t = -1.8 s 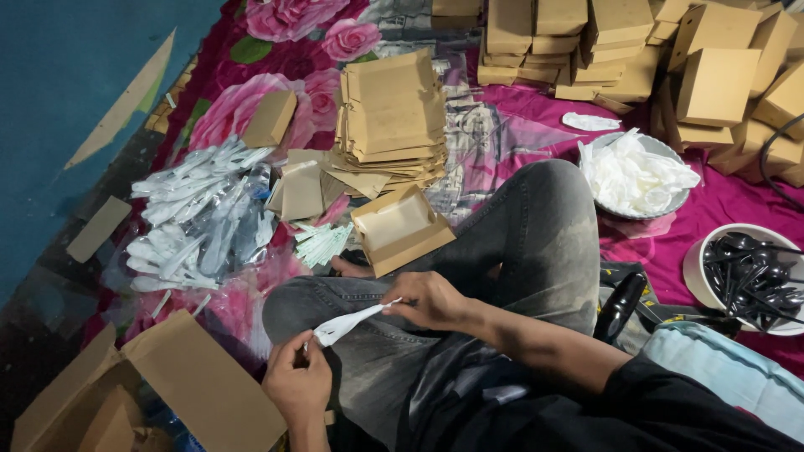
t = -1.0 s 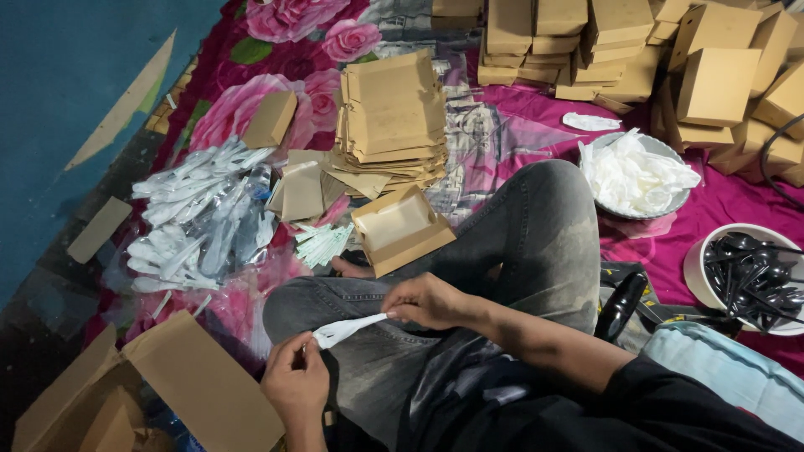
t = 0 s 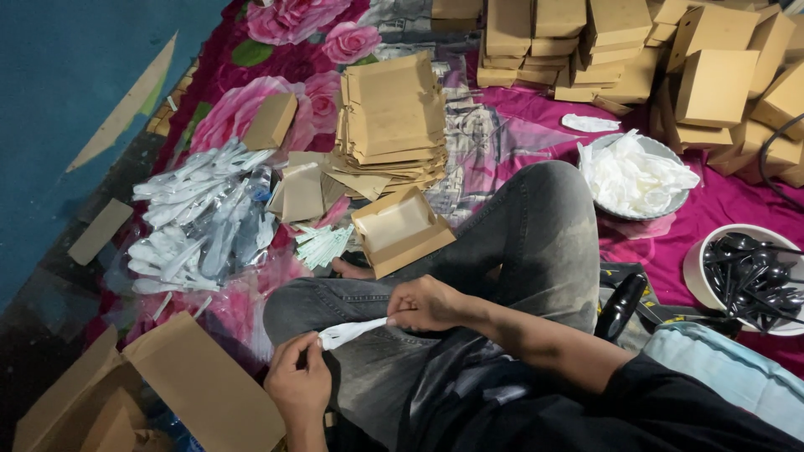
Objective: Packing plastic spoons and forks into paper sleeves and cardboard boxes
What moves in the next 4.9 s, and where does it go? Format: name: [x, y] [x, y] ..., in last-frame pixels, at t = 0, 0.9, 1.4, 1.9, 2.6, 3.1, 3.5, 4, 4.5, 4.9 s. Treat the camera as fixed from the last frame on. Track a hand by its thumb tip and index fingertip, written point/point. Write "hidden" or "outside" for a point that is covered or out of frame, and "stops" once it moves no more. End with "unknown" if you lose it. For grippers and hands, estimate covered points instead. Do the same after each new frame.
spoon wrapped in white tissue: [349, 330] [353, 335] [372, 287] [441, 228] [543, 141] [532, 140] stops
clear plastic sleeve: hidden hidden hidden hidden hidden [213, 338] [374, 300] [381, 296] stops
left hand: [313, 340]/[315, 334] [315, 343]/[320, 337] [292, 340]/[256, 324] [206, 333]/[206, 320] [274, 347]/[272, 355] [245, 347]/[232, 335] [379, 295]/[367, 268] [369, 280]/[379, 282] [375, 280]/[383, 282] [376, 283]/[377, 275]
right hand: [388, 324]/[394, 318] [390, 327]/[392, 333] [425, 296]/[433, 291] unknown

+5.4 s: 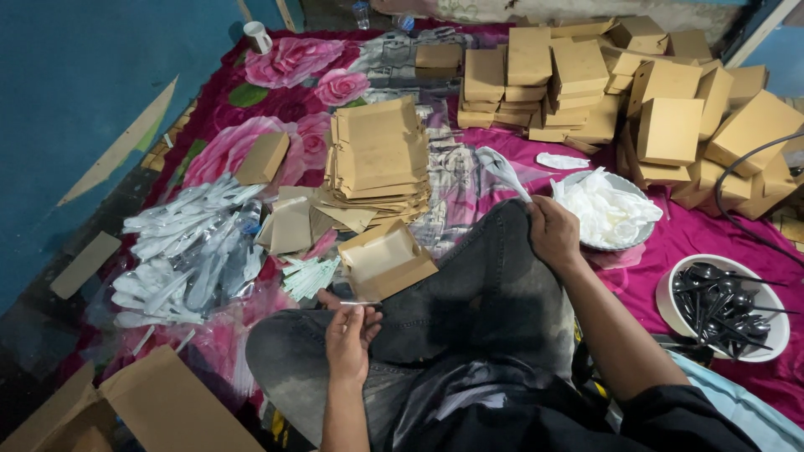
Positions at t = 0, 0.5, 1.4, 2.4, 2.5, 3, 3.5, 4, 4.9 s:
spoon wrapped in white tissue: [504, 172] [505, 173] [505, 173] [512, 165] [511, 164] [512, 165] [501, 186] [351, 266] [385, 168]
clear plastic sleeve: [358, 310] [363, 310] [352, 298] [308, 309] [302, 308] [308, 308] [288, 307] [393, 301] [400, 252]
left hand: [359, 309]/[364, 309] [363, 310]/[365, 304] [363, 312]/[361, 303] [314, 308]/[307, 298] [307, 310]/[301, 299] [313, 307]/[312, 301] [278, 307]/[287, 301] [396, 307]/[398, 295] [426, 318]/[432, 312]
right hand: [533, 206]/[529, 203] [533, 206]/[528, 202] [533, 206]/[528, 202] [538, 200]/[535, 201] [538, 201]/[536, 200] [538, 201]/[535, 200] [523, 223]/[520, 228] [395, 292]/[390, 303] [412, 219]/[406, 229]

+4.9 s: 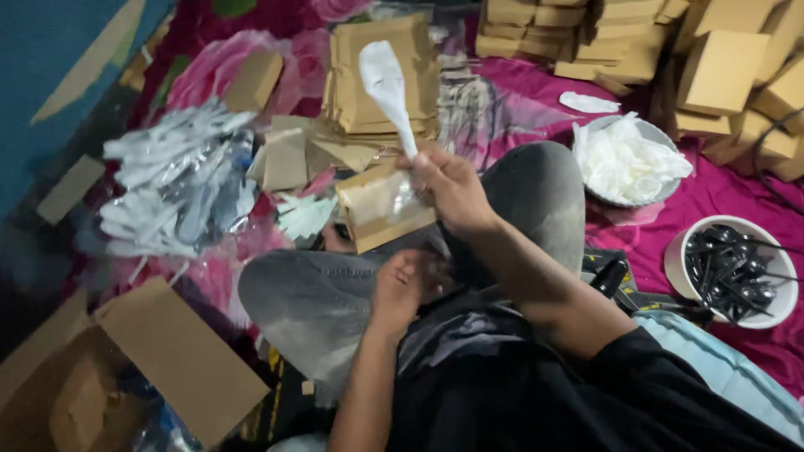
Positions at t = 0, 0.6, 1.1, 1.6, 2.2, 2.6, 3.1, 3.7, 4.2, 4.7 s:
spoon wrapped in white tissue: [391, 97] [409, 218] [386, 189] [358, 173] [353, 175] [353, 169] [359, 205] [337, 198] [327, 215] [308, 245]
clear plastic sleeve: [402, 195] [338, 249] [346, 239] [374, 241] [384, 252] [383, 251] [361, 250] [375, 246] [380, 259] [353, 251]
left hand: [426, 264]/[432, 258] [336, 248]/[332, 242] [367, 257]/[350, 247] [393, 265]/[378, 242] [390, 261]/[393, 255] [383, 261]/[385, 259] [359, 256]/[348, 240] [381, 258]/[367, 255] [399, 263]/[378, 247] [369, 255]/[360, 261]
right hand: [418, 158]/[411, 169] [444, 244]/[442, 254] [415, 231]/[406, 244] [392, 215]/[382, 230] [393, 217]/[383, 229] [392, 213]/[382, 226] [403, 235]/[396, 246] [382, 230]/[380, 234] [369, 242]/[368, 246] [358, 255]/[354, 268]

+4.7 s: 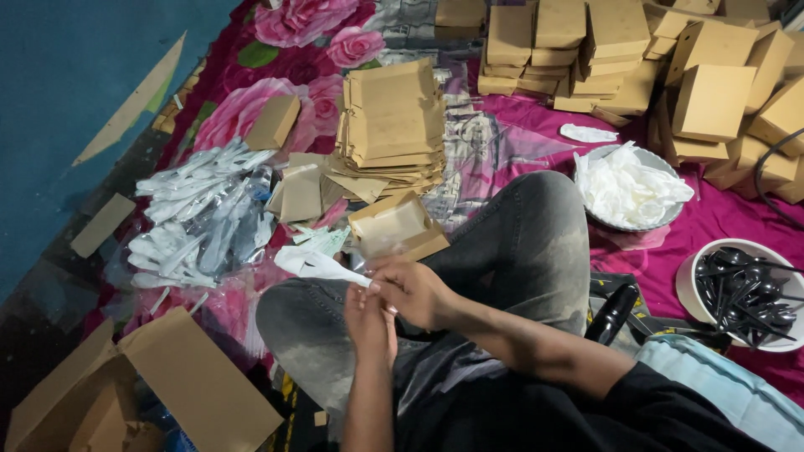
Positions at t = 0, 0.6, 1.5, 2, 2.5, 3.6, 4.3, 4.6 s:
spoon wrapped in white tissue: [323, 267] [363, 257] [373, 274] [376, 272] [386, 270] [389, 272] [411, 233] [387, 234]
clear plastic sleeve: [364, 274] [321, 283] [293, 288] [308, 283] [305, 279] [320, 278] [327, 281] [331, 284]
left hand: [379, 278]/[371, 284] [314, 285]/[313, 275] [291, 287]/[282, 284] [319, 283]/[291, 278] [323, 283]/[282, 279] [327, 284]/[296, 279] [333, 287]/[293, 275] [346, 293]/[301, 276]
right hand: [369, 277]/[366, 289] [404, 272]/[405, 280] [420, 286]/[416, 289] [422, 283]/[420, 294] [431, 284]/[427, 290] [436, 280]/[429, 283] [449, 258]/[442, 268] [420, 263]/[416, 279]

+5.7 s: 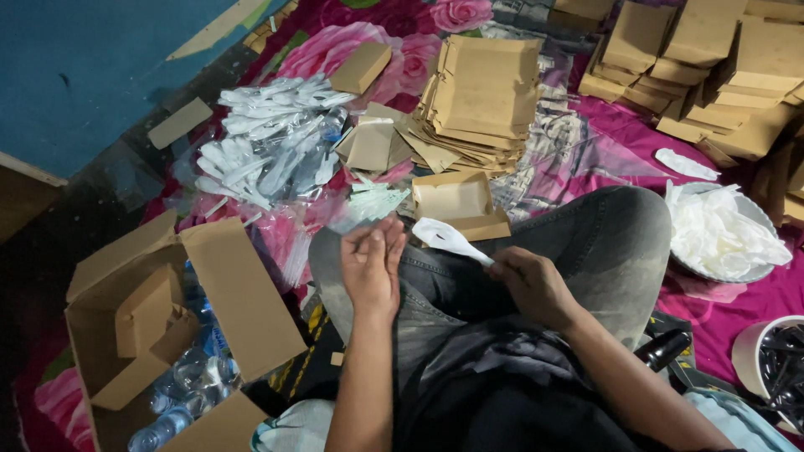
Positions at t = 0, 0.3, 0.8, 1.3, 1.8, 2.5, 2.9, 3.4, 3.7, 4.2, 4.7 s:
spoon wrapped in white tissue: [451, 241] [447, 248] [448, 246] [446, 246] [440, 246] [445, 239] [434, 241] [409, 232] [414, 234] [400, 229] [273, 135]
clear plastic sleeve: [376, 223] [380, 229] [382, 225] [391, 226] [408, 237] [400, 225] [428, 238] [433, 242] [440, 244] [459, 253] [343, 138]
left hand: [376, 233]/[366, 231] [387, 234]/[364, 228] [388, 235]/[368, 229] [400, 239]/[382, 230] [426, 243]/[413, 229] [402, 238]/[404, 229] [438, 245]/[429, 230] [433, 246]/[418, 226] [436, 248]/[422, 226] [452, 255]/[443, 244] [331, 139]/[319, 140]
right hand: [491, 267]/[488, 268] [488, 271]/[485, 276] [492, 269]/[488, 276] [490, 270]/[483, 270] [485, 271]/[477, 274] [486, 269]/[480, 268] [478, 271]/[467, 271] [477, 274]/[477, 260] [473, 271]/[473, 265] [468, 257]/[476, 235] [440, 203]/[438, 198]

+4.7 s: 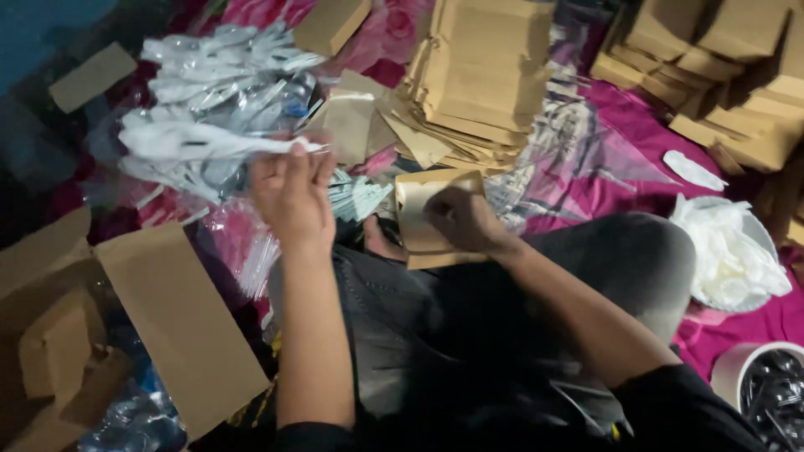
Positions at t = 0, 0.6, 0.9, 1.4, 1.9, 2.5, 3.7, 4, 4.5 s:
spoon wrapped in white tissue: [214, 141] [230, 163] [224, 168] [227, 168] [234, 165] [241, 166] [261, 147] [263, 152] [246, 173]
clear plastic sleeve: [314, 144] [317, 158] [315, 158] [315, 157] [319, 158] [324, 159] [339, 166] [343, 167] [336, 166]
toothpick in pale green paper wrapper: hidden hidden hidden hidden [361, 174] [362, 159] [326, 153] [314, 150] [298, 153]
left hand: [297, 147]/[281, 144] [297, 159]/[287, 157] [295, 163]/[286, 156] [296, 164]/[283, 157] [301, 160]/[289, 156] [308, 162]/[294, 155] [336, 156]/[326, 157] [329, 165]/[324, 177] [321, 152]/[321, 175]
right hand: [432, 215]/[429, 208] [353, 202]/[363, 192] [356, 214]/[370, 196] [372, 178]/[369, 178] [374, 179]/[375, 172] [384, 168]/[383, 164] [360, 162]/[355, 134] [355, 159]/[358, 135] [357, 148]/[357, 134]

